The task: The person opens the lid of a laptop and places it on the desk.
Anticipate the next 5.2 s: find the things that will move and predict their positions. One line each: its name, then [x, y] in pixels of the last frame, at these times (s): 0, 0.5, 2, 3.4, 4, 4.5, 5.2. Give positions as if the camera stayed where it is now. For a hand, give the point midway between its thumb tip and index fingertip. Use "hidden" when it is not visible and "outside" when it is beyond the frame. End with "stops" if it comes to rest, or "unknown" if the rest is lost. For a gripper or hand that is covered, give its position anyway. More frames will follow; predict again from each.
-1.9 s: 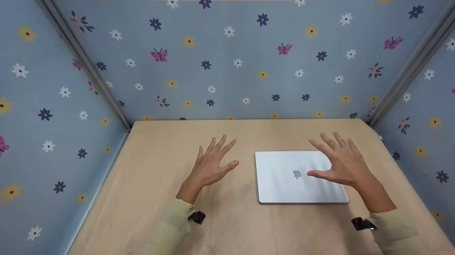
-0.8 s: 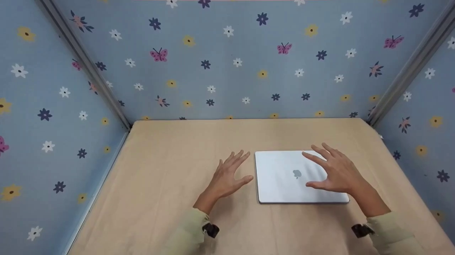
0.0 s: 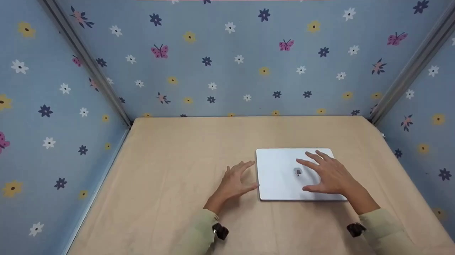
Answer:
left hand: [251, 169] [254, 175] [257, 183] stops
right hand: [295, 171] [293, 175] [293, 184] stops

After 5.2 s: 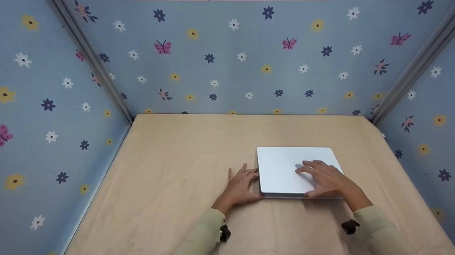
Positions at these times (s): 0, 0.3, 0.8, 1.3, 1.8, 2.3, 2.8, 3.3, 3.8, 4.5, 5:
right hand: [296, 180] [295, 179] [296, 177] [296, 176] [297, 174] [297, 172] [298, 169] [297, 169] [298, 166] [299, 162] [299, 160]

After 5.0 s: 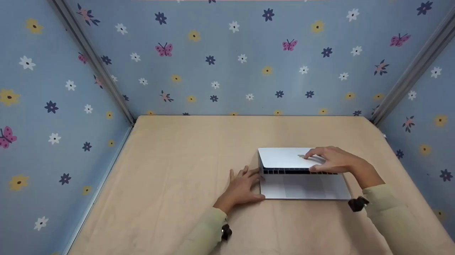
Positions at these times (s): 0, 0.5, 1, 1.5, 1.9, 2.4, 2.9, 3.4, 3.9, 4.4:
right hand: [300, 161] [300, 158] [301, 154] [302, 152] [303, 148] [303, 143] [302, 141] [304, 138] [304, 134] [305, 125]

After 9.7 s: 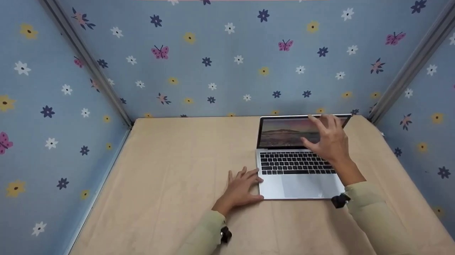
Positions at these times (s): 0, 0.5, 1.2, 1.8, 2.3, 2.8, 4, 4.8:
right hand: [300, 124] [299, 124] [298, 125] [297, 126] [295, 126] [295, 124] [293, 121] [292, 120]

